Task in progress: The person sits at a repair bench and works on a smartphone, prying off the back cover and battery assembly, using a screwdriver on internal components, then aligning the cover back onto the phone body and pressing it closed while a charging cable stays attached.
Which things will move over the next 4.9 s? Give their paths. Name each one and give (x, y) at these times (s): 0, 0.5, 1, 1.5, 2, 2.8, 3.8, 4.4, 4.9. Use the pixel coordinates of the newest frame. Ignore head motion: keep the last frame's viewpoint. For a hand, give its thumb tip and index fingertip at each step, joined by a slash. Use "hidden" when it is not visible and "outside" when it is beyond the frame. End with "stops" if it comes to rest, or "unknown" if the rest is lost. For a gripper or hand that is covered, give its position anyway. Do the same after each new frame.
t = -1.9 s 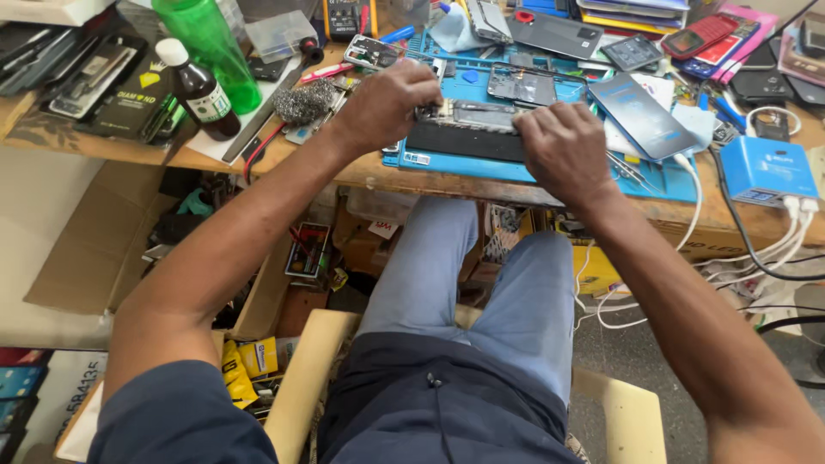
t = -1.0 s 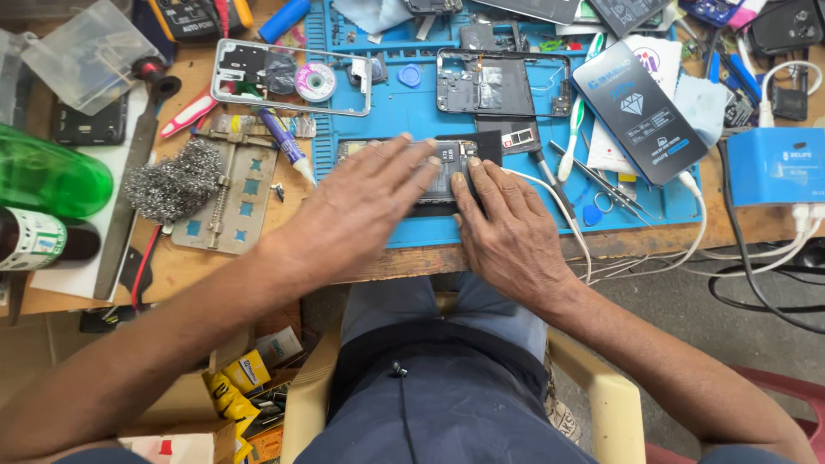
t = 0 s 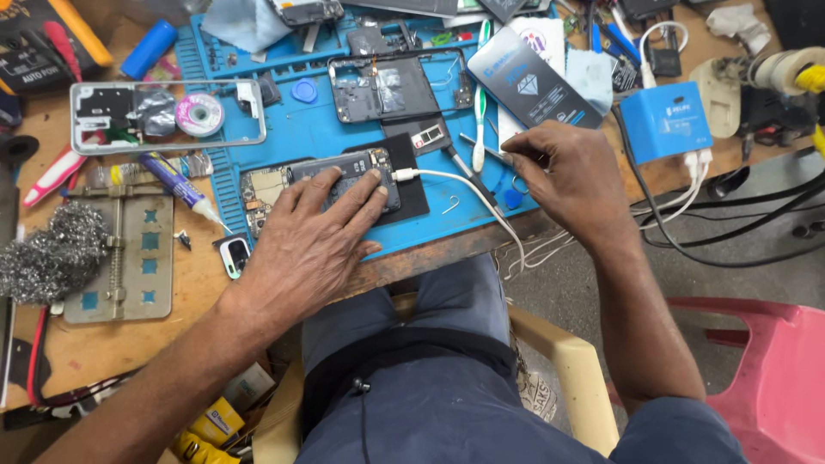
black and silver precision screwdriver: (472, 177) (472, 175) (537, 140) (525, 88) (545, 121) (297, 211) (354, 187) (365, 192) (401, 197)
left hand: (374, 246)/(378, 189) (380, 246)/(382, 187) (389, 248)/(382, 189) (396, 258)/(387, 196) (402, 256)/(386, 189) (419, 248)/(402, 214) (309, 253)/(297, 236) (310, 261)/(303, 237) (334, 253)/(322, 247)
right hand: (510, 155)/(507, 142) (486, 193)/(489, 180) (544, 173)/(546, 111) (510, 109)/(591, 43) (534, 126)/(614, 75) (308, 224)/(297, 157) (343, 192)/(383, 124) (357, 195)/(400, 131) (395, 198)/(460, 136)

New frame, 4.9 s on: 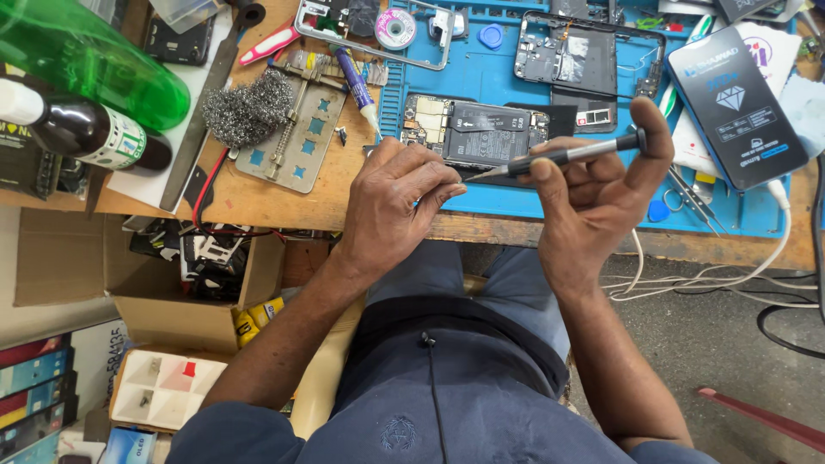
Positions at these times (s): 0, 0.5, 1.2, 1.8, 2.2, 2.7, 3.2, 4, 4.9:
black and silver precision screwdriver: (554, 157) (557, 183) (587, 192) (599, 196) (684, 144) (616, 133) (593, 134) (582, 121) (580, 125)
left hand: (462, 191)/(454, 180) (463, 194)/(458, 183) (475, 200)/(473, 189) (486, 200)/(484, 189) (529, 218)/(544, 159) (526, 225)/(530, 156) (524, 227)/(530, 156) stops
right hand: (541, 160)/(639, 118) (522, 190)/(633, 143) (557, 196)/(693, 146) (559, 196)/(689, 157) (635, 144)/(792, 116) (571, 145)/(669, 98) (552, 148)/(630, 93) (545, 119)/(577, 62) (543, 129)/(576, 64)

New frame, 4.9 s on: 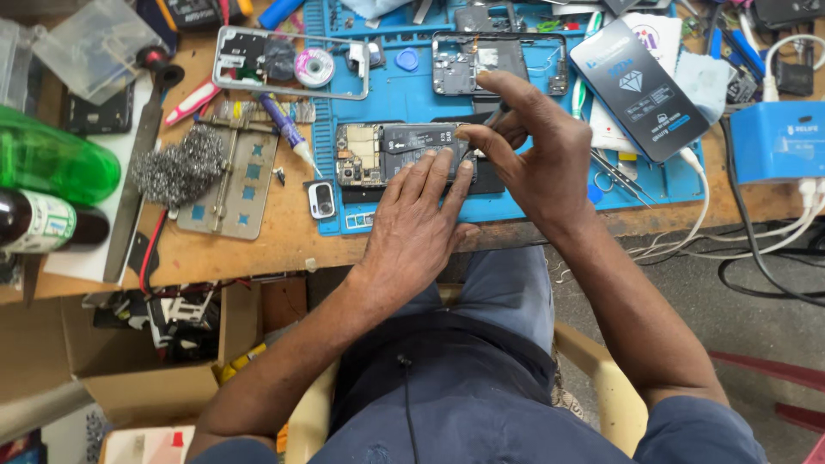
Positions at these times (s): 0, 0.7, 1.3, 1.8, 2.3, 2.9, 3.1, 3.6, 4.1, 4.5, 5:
opened smartphone: (406, 153) (406, 153) (406, 153) (414, 160) (423, 155) (559, 140) (571, 209) (620, 456) outside (647, 451) (635, 417)
black and silver precision screwdriver: (487, 124) (488, 120) (567, 87) (562, 142) hidden hidden hidden (521, 150) stops
white charging cable: (567, 272) (567, 272) (567, 272) (567, 272) (567, 272) (553, 288) (556, 325) outside (690, 438) (679, 401) (610, 435)
left hand: (473, 231)/(466, 162) (474, 228)/(467, 161) (462, 221)/(463, 159) (372, 195)/(367, 116) (382, 180)/(373, 93) (513, 179)/(523, 115) (533, 229)/(546, 199) (581, 419)/(592, 394) outside/(630, 445) (630, 431)/(638, 405) (617, 386)/(622, 368)
right hand: (469, 131)/(481, 68) (469, 137)/(484, 71) (524, 107)/(577, 43) (553, 152)/(552, 128) (495, 190)/(498, 145) (548, 194)/(546, 170) (555, 257)/(560, 234) (588, 447)/(592, 421) outside/(614, 444) (600, 428)/(602, 409) (602, 405)/(603, 381)

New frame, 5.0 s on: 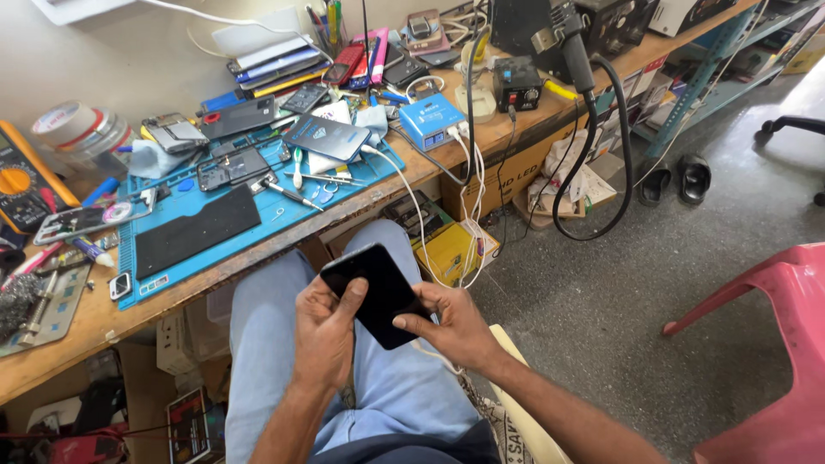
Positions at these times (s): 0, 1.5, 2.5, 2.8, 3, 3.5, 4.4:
opened smartphone: (378, 295) (377, 276) (345, 246) (341, 251) (356, 262) (365, 270) (366, 315)
white charging cable: (445, 361) (449, 363) (418, 316) (412, 311) (433, 347) (443, 354) (458, 415)
left hand: (361, 283)/(365, 269) (391, 311)/(395, 302) (371, 292)/(368, 271) (366, 292)/(361, 269) (373, 302)/(374, 284) (380, 317)/(378, 317) (318, 314)/(375, 288)
right hand: (396, 323)/(394, 305) (402, 304)/(410, 266) (403, 311)/(403, 316) (404, 305)/(405, 281) (397, 317)/(395, 291) (396, 321)/(395, 303) (370, 293)/(353, 272)

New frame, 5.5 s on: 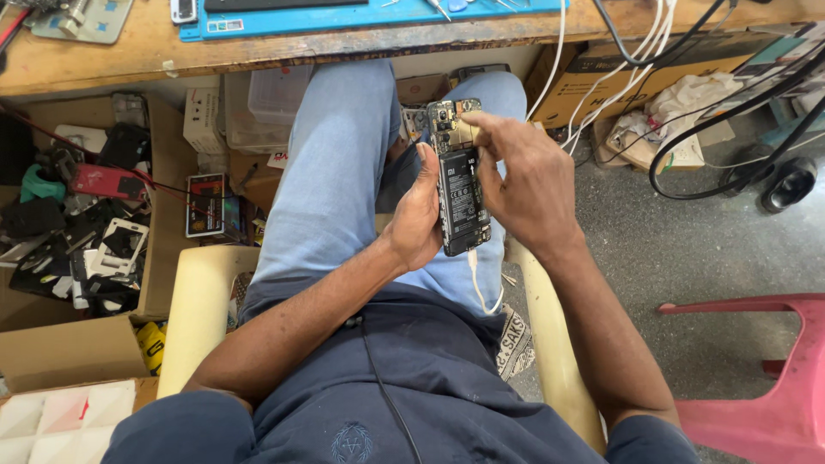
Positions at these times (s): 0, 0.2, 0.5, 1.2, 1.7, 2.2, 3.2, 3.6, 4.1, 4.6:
opened smartphone: (459, 177) (458, 175) (462, 177) (460, 178) (459, 180) (518, 284) (520, 268) (493, 177) (490, 172) (492, 168)
white charging cable: (487, 311) (489, 310) (491, 313) (491, 311) (490, 312) (556, 176) (604, 167) (512, 329) (503, 328) (498, 327)
left hand: (419, 151)/(479, 152) (418, 145)/(486, 156) (422, 151)/(483, 157) (418, 150)/(491, 153) (418, 155)/(488, 155) (438, 232)/(531, 240) (444, 212)/(519, 226) (445, 146)/(514, 151) (453, 137)/(516, 146) (456, 134)/(515, 140)
right hand: (486, 153)/(470, 117) (493, 145)/(488, 103) (484, 152)/(495, 121) (499, 149)/(516, 119) (496, 152)/(512, 117) (641, 229)/(746, 212) (652, 245)/(745, 260) (532, 150)/(564, 148) (528, 146)/(554, 145) (524, 148)/(536, 144)

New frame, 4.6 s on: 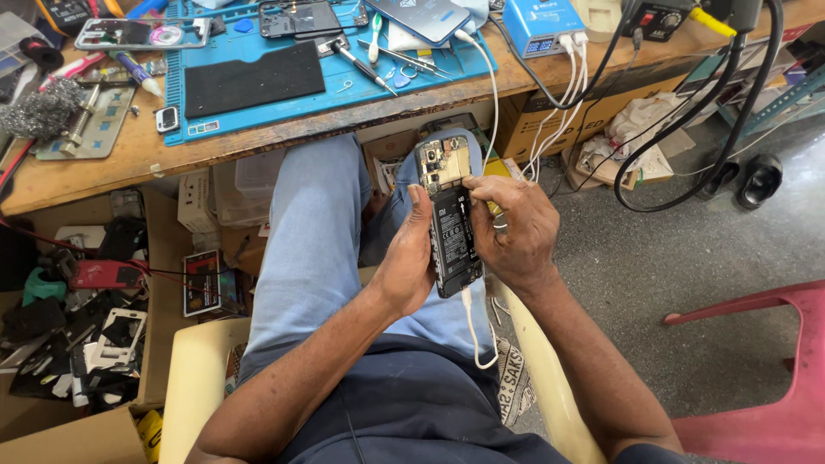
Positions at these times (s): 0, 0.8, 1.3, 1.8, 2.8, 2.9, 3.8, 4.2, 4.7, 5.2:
opened smartphone: (450, 215) (449, 215) (447, 214) (442, 218) (432, 222) (422, 204) (409, 160) (404, 162) (402, 162) (397, 167)
white charging cable: (481, 365) (467, 366) (464, 363) (462, 368) (470, 370) (473, 359) (456, 321) (453, 324) stops
left hand: (413, 191)/(468, 187) (412, 182)/(469, 193) (454, 192)/(460, 177) (446, 198)/(451, 176) (427, 204)/(430, 178) (413, 187)/(416, 164) (435, 217)/(420, 181) (432, 219)/(413, 182) (435, 219)/(409, 186) (428, 214)/(406, 183)
right hand: (475, 194)/(480, 190) (470, 187)/(470, 173) (467, 192)/(469, 175) (456, 205)/(466, 194) (445, 198)/(443, 183) (456, 193)/(447, 195) (447, 219)/(437, 196) (450, 221)/(433, 196) (441, 223)/(431, 200) (432, 222)/(422, 204)

